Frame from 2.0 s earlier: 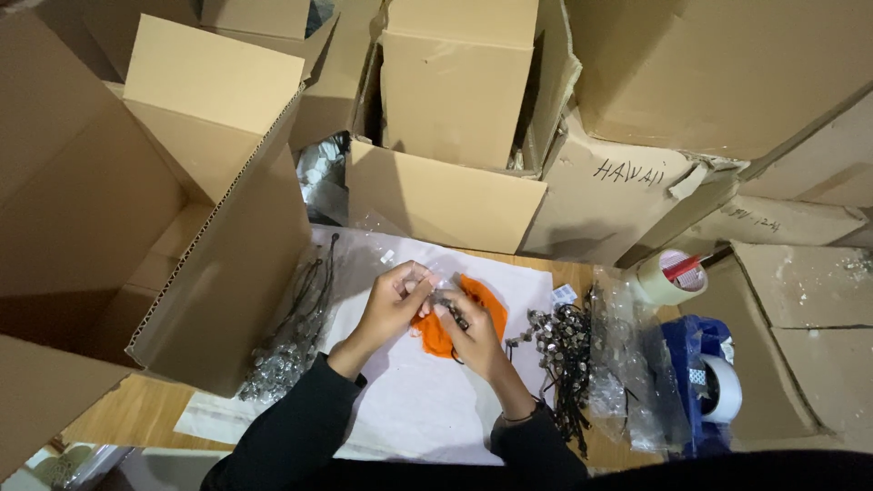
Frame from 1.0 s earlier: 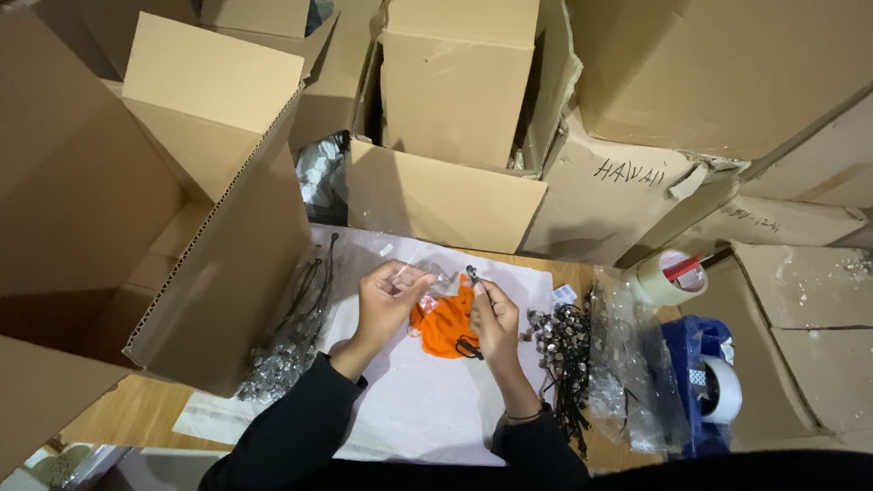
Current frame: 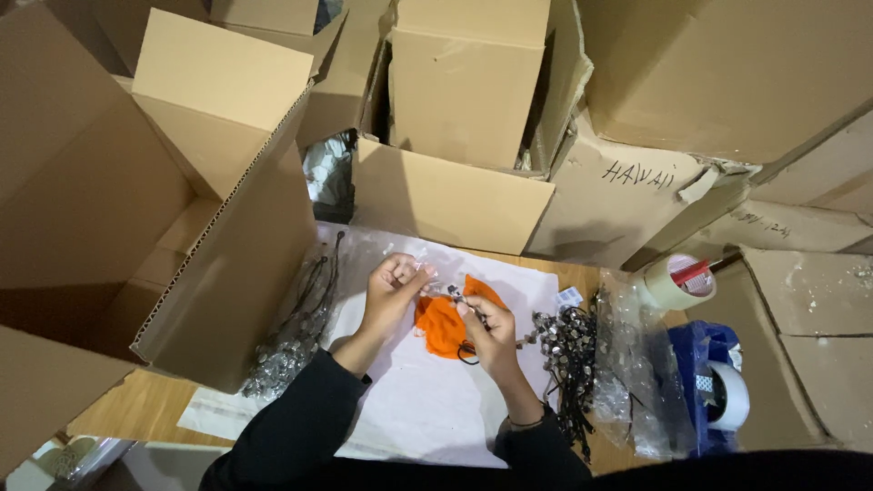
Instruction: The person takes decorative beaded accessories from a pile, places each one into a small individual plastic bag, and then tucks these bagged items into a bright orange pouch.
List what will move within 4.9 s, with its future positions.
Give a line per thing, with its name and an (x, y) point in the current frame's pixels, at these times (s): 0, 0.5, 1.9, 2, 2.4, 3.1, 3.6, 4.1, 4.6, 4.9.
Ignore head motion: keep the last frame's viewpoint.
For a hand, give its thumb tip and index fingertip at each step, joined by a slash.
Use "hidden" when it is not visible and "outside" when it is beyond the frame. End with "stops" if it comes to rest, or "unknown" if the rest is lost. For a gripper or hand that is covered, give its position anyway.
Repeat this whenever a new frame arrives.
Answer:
left hand: (427, 270)/(418, 266) (433, 270)/(421, 268) (434, 274)/(417, 269) (436, 275)/(417, 268) (438, 278)/(428, 263) (442, 285)/(431, 271) (442, 283)/(433, 271) (442, 285)/(431, 273) (446, 286)/(434, 273) (450, 289)/(438, 277)

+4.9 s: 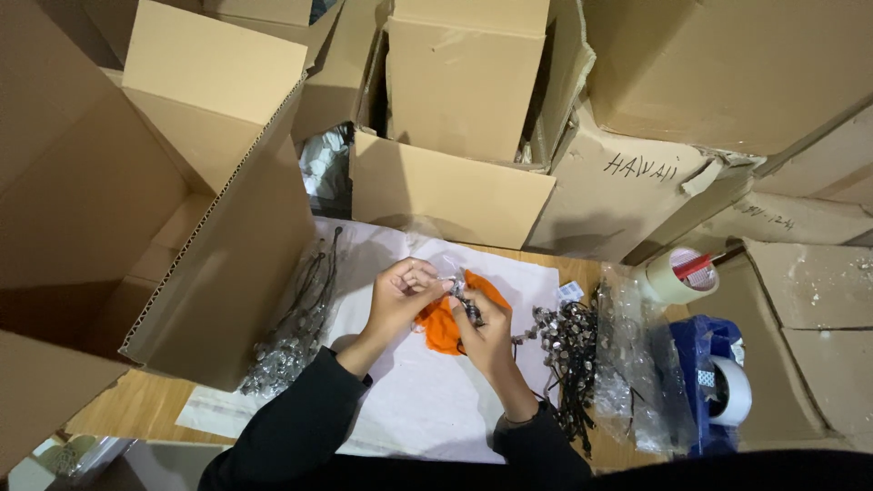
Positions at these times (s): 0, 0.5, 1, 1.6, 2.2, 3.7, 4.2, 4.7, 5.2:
black cord bracelet with silver beads: (467, 303) (462, 314) (462, 313) (466, 306) (466, 309) (456, 287) (458, 284) (452, 280) (452, 281)
right hand: (454, 302)/(454, 306) (450, 314)/(451, 321) (449, 314)/(450, 317) (458, 307)/(459, 310) (453, 305)/(455, 308) (467, 291)/(467, 287) stops

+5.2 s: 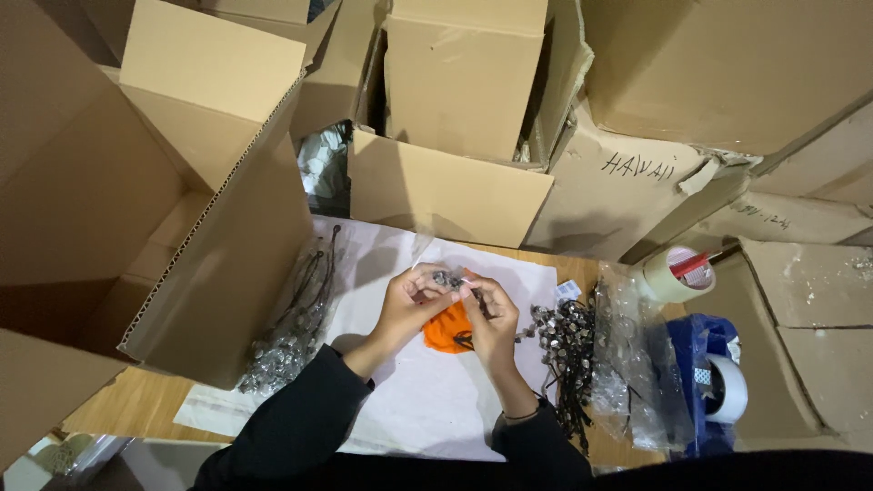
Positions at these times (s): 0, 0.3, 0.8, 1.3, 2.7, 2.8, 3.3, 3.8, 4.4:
small clear plastic bag: (439, 277) (441, 273) (444, 281) (441, 319) (502, 308) (500, 314) (506, 331) (500, 328) (468, 300)
black cord bracelet with silver beads: (452, 281) (465, 283) (489, 292) (463, 302) (587, 296) (587, 300) (565, 311) (557, 290) (523, 267)
left hand: (460, 296)/(452, 270) (448, 283)/(440, 253) (412, 290)/(412, 298) (457, 344)/(454, 305) (459, 338)/(479, 318) (452, 326)/(472, 301) (473, 367)/(478, 293) (527, 304)/(523, 327) (493, 277)/(493, 297)
right hand: (466, 287)/(466, 284) (475, 284)/(473, 283) (485, 290)/(484, 285) (455, 309)/(443, 302) (581, 281)/(580, 277) (576, 284)/(574, 282) (550, 300)/(541, 296) (532, 290)/(533, 260) (553, 277)/(563, 245)

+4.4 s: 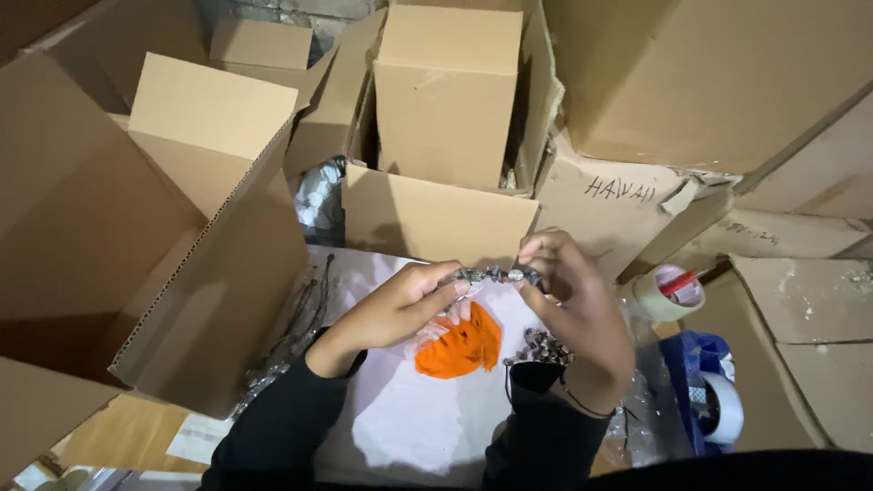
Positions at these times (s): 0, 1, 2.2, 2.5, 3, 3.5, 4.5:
small clear plastic bag: (443, 307) (456, 327) (447, 313) (449, 318) (450, 331) (446, 333) (442, 338)
black cord bracelet with silver beads: (495, 276) (477, 313) (484, 296) (480, 303) (471, 311) stops
left hand: (466, 284)/(466, 304) (486, 335)/(479, 337) (466, 305)/(493, 293) (482, 325)/(461, 330) (485, 328)/(508, 324) (480, 324)/(485, 337) (478, 319)/(466, 336)
right hand: (526, 285)/(532, 255) (491, 292)/(490, 292) (497, 312)/(490, 280) (490, 305)/(481, 282) (476, 307)/(482, 294) (484, 301)/(477, 290) (495, 317)/(500, 297)

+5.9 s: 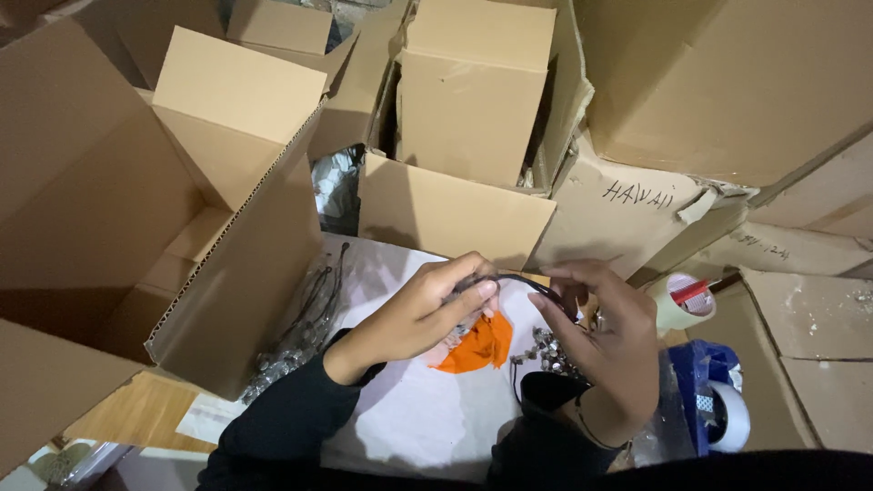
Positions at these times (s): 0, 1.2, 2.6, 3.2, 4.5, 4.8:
small clear plastic bag: (458, 322) (439, 289) (429, 290) (434, 310) (443, 303) (462, 312)
black cord bracelet with silver beads: (484, 284) (459, 255) (442, 258) (444, 264) (474, 266) (499, 283)
left hand: (492, 286)/(487, 302) (451, 235)/(467, 254) (437, 220)/(452, 234) (446, 230)/(456, 219) (460, 267)/(476, 278) (486, 272)/(501, 235)
right hand: (534, 296)/(550, 272) (442, 305)/(454, 297) (420, 299)/(436, 302) (445, 282)/(450, 280) (573, 222)/(596, 211) (544, 239)/(560, 224)

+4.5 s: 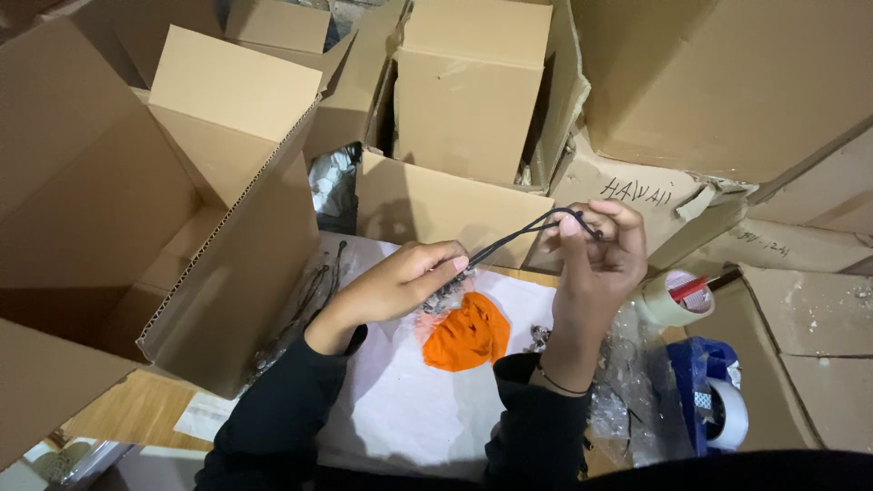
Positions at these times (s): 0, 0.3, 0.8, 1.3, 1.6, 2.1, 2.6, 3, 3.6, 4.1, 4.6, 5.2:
small clear plastic bag: (439, 300) (457, 309) (464, 343) (470, 347) (483, 338) (484, 324) (482, 317) (474, 327) (459, 345) (445, 363) (460, 337) (440, 324)
black cord bracelet with silver beads: (471, 263) (494, 280) (491, 308) (498, 318) (512, 316) (513, 300) (496, 290) (496, 295) (468, 335) (442, 369) (454, 345) (445, 318)
left hand: (457, 265)/(472, 275) (481, 269)/(496, 232) (482, 311)/(480, 316) (491, 322)/(503, 296) (521, 360)/(515, 337) (493, 322)/(517, 294) (492, 312)/(507, 290) (491, 310)/(504, 291) (477, 312)/(493, 300) (482, 318)/(490, 264) (476, 326)/(473, 313) (464, 289)/(464, 286)
right hand: (568, 219)/(591, 207) (539, 236)/(555, 221) (505, 300)/(542, 290) (544, 289)/(556, 266) (566, 288)/(579, 276) (550, 289)/(564, 280) (497, 294)/(509, 284) (491, 298)/(501, 287) (500, 313)/(477, 296) (494, 312)/(489, 302) (494, 306)/(491, 302) (469, 304)/(484, 247)

